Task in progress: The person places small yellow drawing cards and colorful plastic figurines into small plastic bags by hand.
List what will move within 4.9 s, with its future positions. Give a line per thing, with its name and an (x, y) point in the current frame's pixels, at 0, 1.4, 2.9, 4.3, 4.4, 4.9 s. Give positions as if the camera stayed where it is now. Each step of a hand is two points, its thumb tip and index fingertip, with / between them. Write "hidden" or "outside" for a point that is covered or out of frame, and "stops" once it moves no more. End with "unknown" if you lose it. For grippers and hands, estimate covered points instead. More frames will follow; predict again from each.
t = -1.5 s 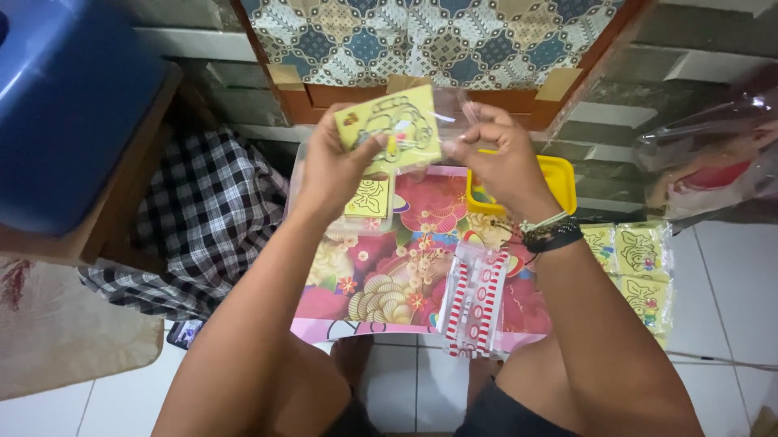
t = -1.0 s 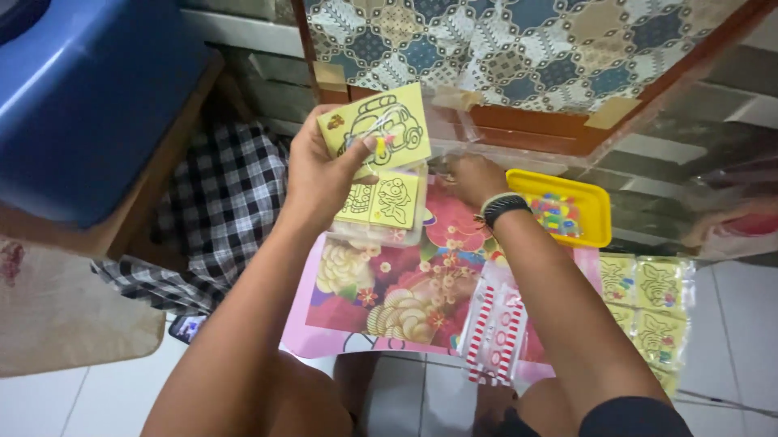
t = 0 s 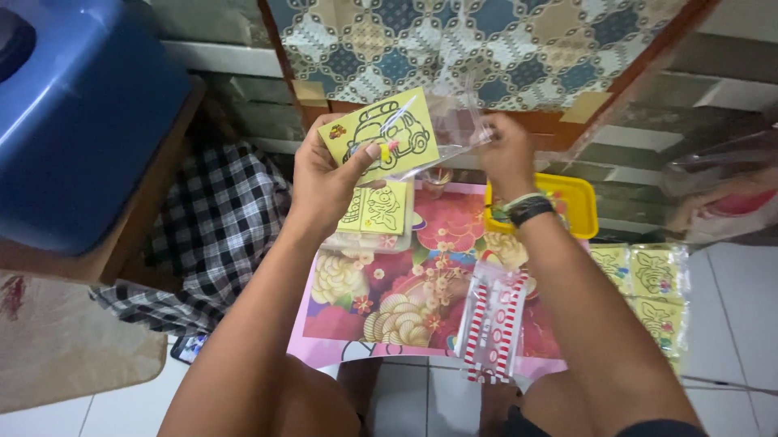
clear bag with yellow car card and colorful pieces: (387, 134) (478, 178) (474, 180) (469, 193) (462, 202) (460, 212)
thin wooden stick: (474, 131) (513, 178) hidden hidden hidden hidden
left hand: (375, 145)/(361, 121) (462, 184)/(454, 156) (459, 174)/(453, 157) (463, 188)/(453, 167) (458, 184)/(451, 173) (464, 184)/(460, 177)
right hand: (479, 138)/(475, 127) (518, 192)/(529, 177) (509, 196)/(488, 183) (513, 187)/(513, 188) (503, 192)/(502, 192) (501, 187)/(501, 189)

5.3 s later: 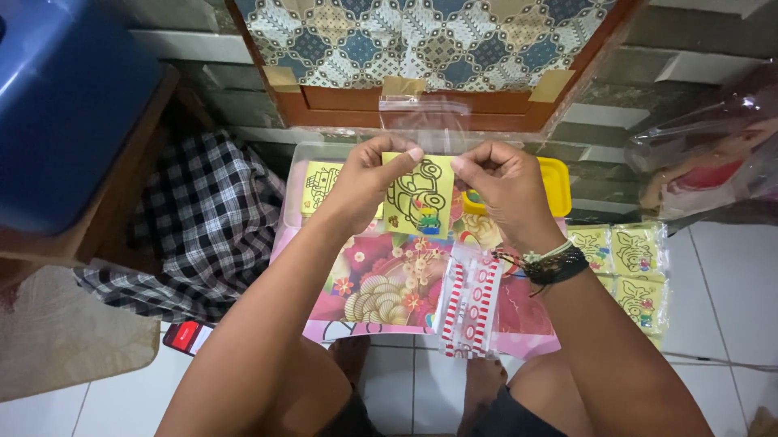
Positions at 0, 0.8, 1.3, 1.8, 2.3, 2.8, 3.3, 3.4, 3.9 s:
clear bag with yellow car card and colorful pieces: (418, 191) (426, 190) (438, 195) (432, 186) (428, 185) (424, 192) (430, 189) (428, 188) (443, 165)
left hand: (417, 154)/(414, 151) (414, 148)/(408, 118) (428, 171)/(440, 157) (421, 162)/(428, 139) (419, 171)/(425, 145) (413, 178)/(418, 165) (414, 167)/(414, 153) (412, 165)/(413, 149) (424, 153)/(413, 137)
right hand: (456, 164)/(459, 166) (469, 152)/(468, 160) (475, 149)/(474, 157) (478, 144)/(499, 116) (457, 175)/(459, 151) (454, 180)/(455, 172) (461, 163)/(460, 157) (460, 168)/(463, 160) (473, 165)/(476, 156)

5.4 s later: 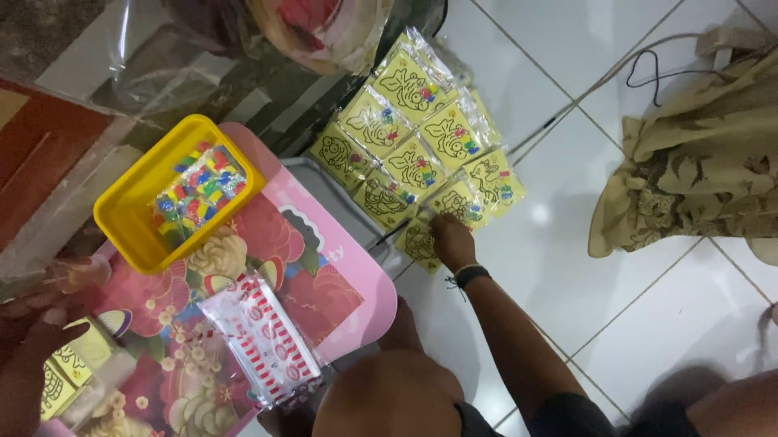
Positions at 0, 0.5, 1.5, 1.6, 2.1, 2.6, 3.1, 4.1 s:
small clear plastic bag: hidden hidden (277, 294) (283, 289) (218, 310) (12, 406) outside outside
left hand: (62, 303)/(72, 283) (81, 296)/(80, 281) (22, 429)/(16, 410) outside/(6, 428) outside (24, 408)/outside outside outside
right hand: (434, 232)/(431, 228) (414, 254)/(422, 236) (253, 283)/(240, 263) (259, 274)/(247, 260) (181, 282)/(183, 280) outside outside outside

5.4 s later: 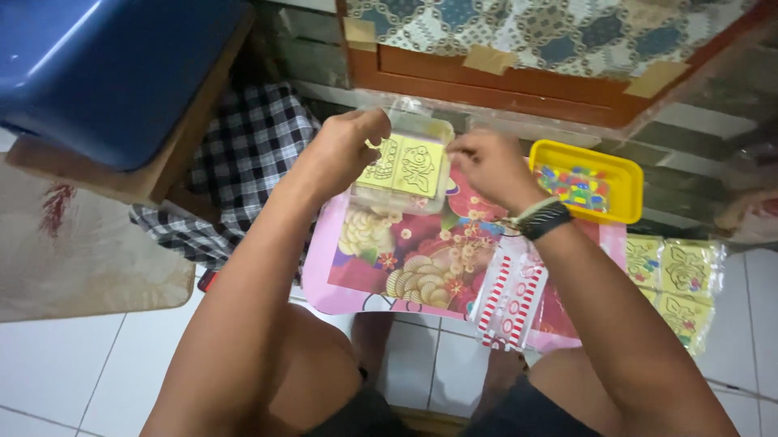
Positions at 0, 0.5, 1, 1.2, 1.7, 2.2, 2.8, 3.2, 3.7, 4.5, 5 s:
yellow card with tank drawing: (382, 161) (382, 161) (382, 161) (378, 152) (564, 143) (575, 146) (533, 190) (503, 198) (479, 219) (498, 174) (486, 148)
small clear plastic bag: (411, 125) (334, 120) (353, 111) (368, 106) (453, 123) (520, 159) (519, 199) (514, 204) (505, 210) (524, 171) (517, 143)
left hand: (376, 159)/(382, 141) (322, 152)/(322, 133) (327, 144)/(327, 121) (342, 142)/(349, 114) (416, 157)/(427, 130) (496, 188)/(511, 169) (501, 208)/(537, 145) (512, 198)/(530, 142) (517, 193)/(534, 134) (497, 184)/(493, 162) (480, 158)/(489, 132)
right hand: (452, 158)/(447, 154) (381, 186)/(384, 170) (393, 157)/(393, 159) (397, 160)/(396, 165) (590, 157)/(608, 119) (635, 156)/(664, 119) (580, 181)/(588, 156) (549, 178)/(553, 175) (534, 206)/(534, 193) (570, 180)/(579, 174) (589, 168)/(589, 168)

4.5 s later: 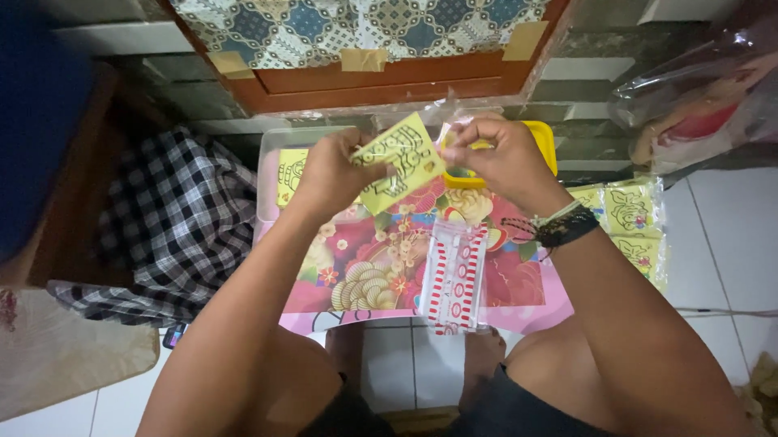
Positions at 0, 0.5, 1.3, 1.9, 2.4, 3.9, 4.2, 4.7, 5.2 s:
yellow card with tank drawing: (399, 163) (381, 139) (354, 149) (378, 135) (397, 152) (398, 142) (389, 140) (380, 141) (383, 133)
small clear plastic bag: (406, 155) (393, 130) (371, 139) (395, 123) (409, 143) (413, 136) (404, 134) (400, 134) (401, 126)
strip of colorful plastic pieces: hidden hidden (504, 148) (525, 104) (497, 111) (415, 140) (407, 135) (393, 148) (393, 152)
left hand: (387, 174)/(380, 153) (363, 154)/(364, 126) (331, 164)/(333, 141) (359, 147)/(361, 126) (371, 161)/(374, 142) (393, 150)/(383, 131) (390, 142)/(373, 121) (387, 145)/(364, 109) (396, 153)/(331, 74)
right hand: (447, 155)/(453, 147) (485, 136)/(487, 135) (506, 157)/(510, 146) (519, 105)/(528, 91) (495, 115)/(493, 98) (431, 143)/(445, 128) (446, 118)/(434, 121) (424, 143)/(424, 133) (435, 123)/(441, 129)

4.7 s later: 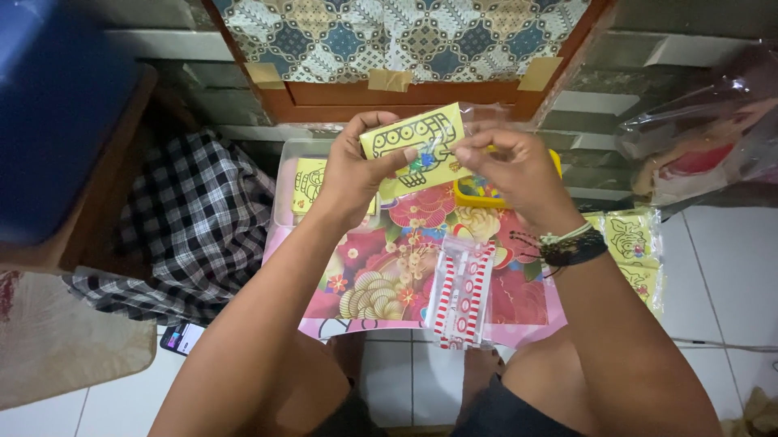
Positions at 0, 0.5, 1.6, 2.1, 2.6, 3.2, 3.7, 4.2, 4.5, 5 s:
yellow card with tank drawing: (416, 151) (418, 144) (376, 153) (331, 141) (326, 142) (327, 146) (336, 144) (412, 169) (440, 174) (441, 164)
small clear plastic bag: (428, 147) (429, 140) (389, 151) (352, 134) (342, 136) (343, 139) (351, 136) (426, 168) (450, 174) (448, 165)
strip of colorful plastic pieces: (421, 159) (419, 163) (375, 171) hidden hidden hidden hidden (405, 185) (429, 192) (432, 188)
thin wooden stick: hidden hidden hidden hidden hidden (406, 144) (419, 124) (437, 166) hidden hidden
left hand: (415, 156)/(395, 122) (421, 164)/(368, 88) (382, 189)/(383, 131) (333, 169)/(328, 113) (325, 172)/(317, 116) (325, 174)/(319, 120) (332, 172)/(325, 116) (404, 204)/(421, 140) (429, 213)/(452, 138) (430, 164)/(418, 155)
right hand: (452, 157)/(451, 148) (462, 139)/(467, 145) (404, 163)/(402, 160) (426, 133)/(415, 128) (412, 164)/(404, 165) (411, 141)/(412, 142) (444, 124)/(440, 120) (452, 176)/(455, 168) (451, 185)/(453, 178) (450, 179)/(453, 169)

